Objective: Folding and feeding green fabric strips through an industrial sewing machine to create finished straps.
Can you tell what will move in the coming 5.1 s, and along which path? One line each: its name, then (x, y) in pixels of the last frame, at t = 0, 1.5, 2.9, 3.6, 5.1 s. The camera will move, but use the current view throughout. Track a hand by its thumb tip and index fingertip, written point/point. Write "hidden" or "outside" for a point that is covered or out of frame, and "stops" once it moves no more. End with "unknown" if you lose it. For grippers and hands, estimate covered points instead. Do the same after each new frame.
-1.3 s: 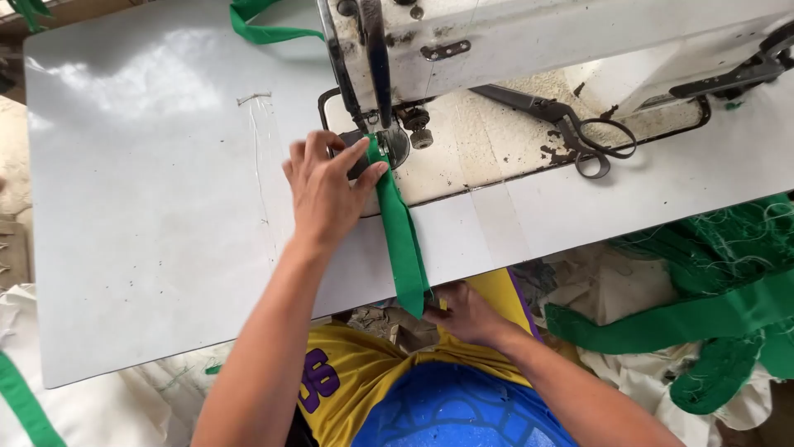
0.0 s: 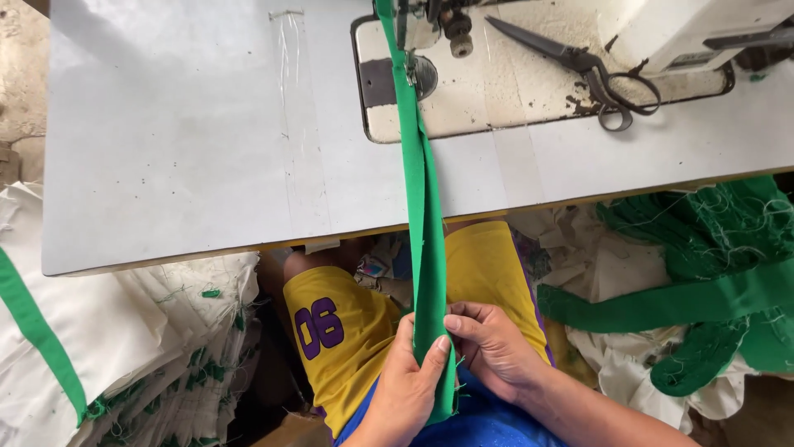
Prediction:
long green fabric strip: (423, 217) (424, 211) (413, 197) (426, 209) (425, 192)
left hand: (446, 337)/(444, 324) (433, 329)/(426, 343) (413, 328)/(412, 337) (426, 196)/(401, 204) (397, 128)/(404, 141)
right hand: (446, 321)/(441, 321) (443, 329)/(445, 341) (426, 321)/(424, 311) (453, 316)/(435, 310) (450, 307)/(440, 304)

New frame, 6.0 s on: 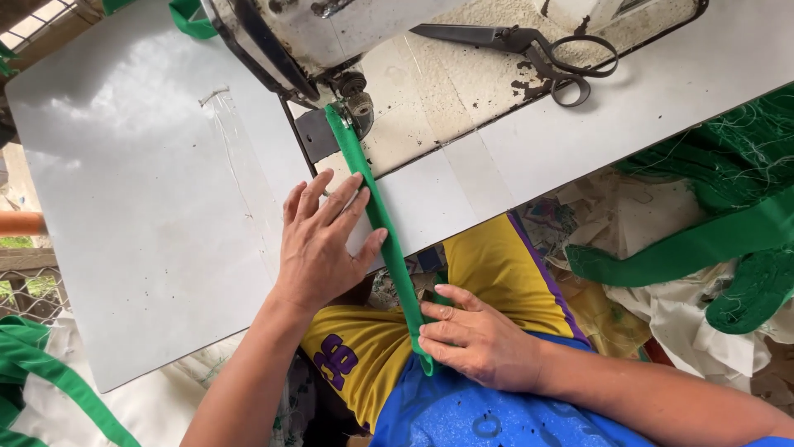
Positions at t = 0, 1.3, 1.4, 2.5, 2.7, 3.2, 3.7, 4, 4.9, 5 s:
long green fabric strip: (386, 236) (384, 242) (388, 241) (378, 222) (375, 211) (368, 212) (375, 217) (381, 220) (369, 195) (367, 192)
left hand: (383, 228)/(366, 194) (366, 208)/(368, 188) (368, 215)/(369, 202) (375, 213)/(365, 184) (367, 194)/(357, 155) (349, 186)/(354, 180) (362, 201)/(355, 174) (375, 209)/(366, 185) (370, 182)/(357, 157) (365, 168)/(351, 144)
right hand: (430, 350)/(421, 344) (444, 372)/(426, 359) (440, 366)/(423, 355) (414, 325)/(406, 320) (404, 298)/(395, 292) (397, 292)/(387, 287) (406, 299)/(393, 293) (412, 300)/(397, 292) (385, 237)/(380, 236) (381, 226)/(373, 221)

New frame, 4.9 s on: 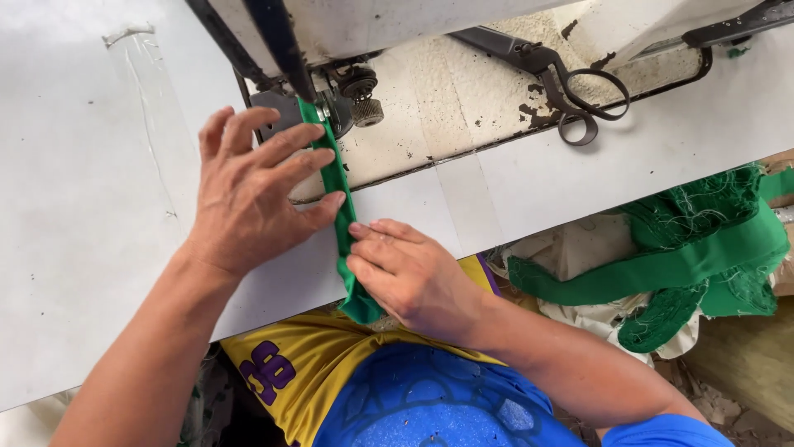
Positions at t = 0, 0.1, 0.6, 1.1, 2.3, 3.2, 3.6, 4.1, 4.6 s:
long green fabric strip: (342, 209) (339, 204) (337, 201) (335, 197) (327, 207) (336, 196) (329, 191) (336, 196) (353, 206)
left hand: (342, 190)/(329, 157) (338, 172)/(324, 140) (334, 201)/(329, 180) (339, 210)/(332, 202) (307, 153)/(318, 151) (343, 212)/(335, 190) (329, 178)/(326, 156) (310, 133)/(309, 113) (324, 144)/(312, 114)
right hand: (360, 268)/(351, 262) (353, 250)/(344, 242) (353, 231)/(346, 231) (364, 239)/(353, 234) (349, 222)/(337, 218) (359, 256)/(347, 244) (344, 218)/(334, 204) (350, 170)/(328, 152) (377, 308)/(370, 280)

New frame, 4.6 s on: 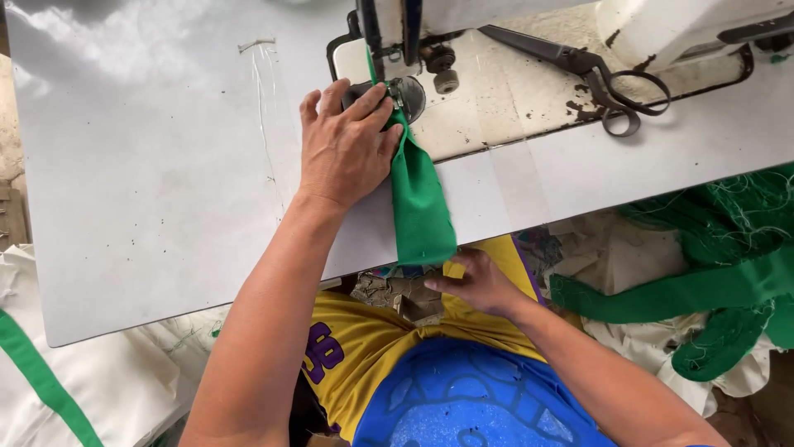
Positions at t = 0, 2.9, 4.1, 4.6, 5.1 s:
long green fabric strip: (416, 184) (471, 216) (425, 248) stops
left hand: (397, 129)/(389, 105) (476, 347)/(472, 362) (448, 388)/(445, 388) (446, 389)/(441, 394) (451, 385)/(448, 393)
right hand: (427, 284)/(421, 261) (488, 347)/(502, 362) (458, 389)/(463, 395) (461, 385)/(464, 392) (457, 389)/(474, 405)

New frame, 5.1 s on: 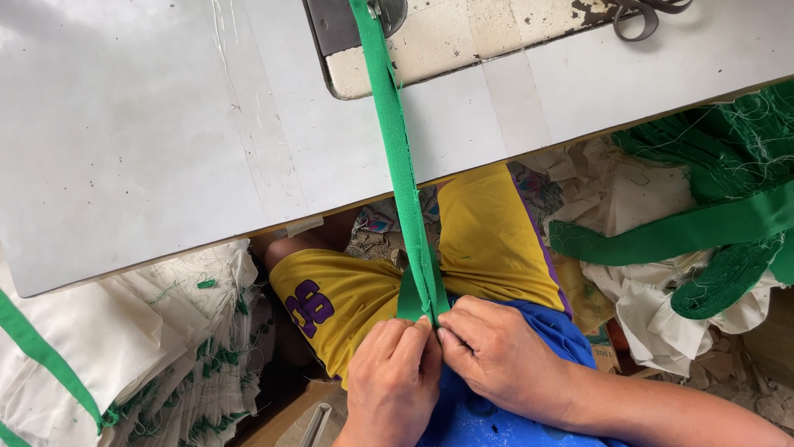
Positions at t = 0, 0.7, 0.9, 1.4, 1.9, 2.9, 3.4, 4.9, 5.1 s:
long green fabric strip: (404, 186) (401, 183) (396, 187) (411, 179) (413, 130) (415, 131) (410, 129) (399, 127) (393, 125)
left hand: (432, 326)/(428, 334) (427, 329)/(419, 322) (416, 330)/(411, 338) (394, 281)/(407, 262) (422, 180)/(400, 196) (433, 173)/(411, 192) (428, 188)/(411, 196) (408, 180)/(404, 211) (420, 189)/(415, 208)
right hand: (439, 331)/(457, 346) (456, 344)/(423, 333) (439, 321)/(421, 307) (446, 323)/(433, 313) (464, 306)/(446, 307) (464, 302)/(465, 307) (454, 298)/(464, 307) (459, 284)/(465, 289) (461, 285)/(456, 299)

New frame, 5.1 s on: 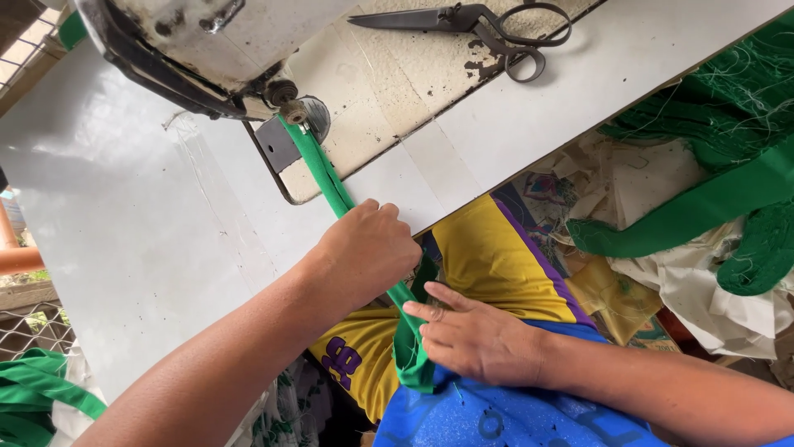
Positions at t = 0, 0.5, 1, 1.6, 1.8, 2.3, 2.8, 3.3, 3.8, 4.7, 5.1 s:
long green fabric strip: (346, 211) (359, 234) (364, 243) (360, 242) (363, 250) (358, 249) (357, 251) (357, 247) (348, 229) (343, 215) (338, 206)
left hand: (387, 254)/(387, 273) (327, 191)/(317, 207) (331, 180)/(321, 204) (327, 186)/(320, 205) (331, 195)/(336, 206) (318, 181)/(306, 176) (329, 201)/(320, 184) (346, 223)/(330, 192) (324, 184)/(312, 154) (331, 187)/(316, 163) (357, 227)/(336, 206)
right hand: (438, 337)/(438, 349) (430, 337)/(435, 349) (423, 350)/(426, 352) (417, 372)/(430, 364) (416, 380)/(418, 356) (413, 378)/(418, 370) (416, 374)/(411, 371) (416, 371)/(406, 363) (393, 319)/(384, 316) (380, 279)/(370, 276) (382, 279)/(373, 273)

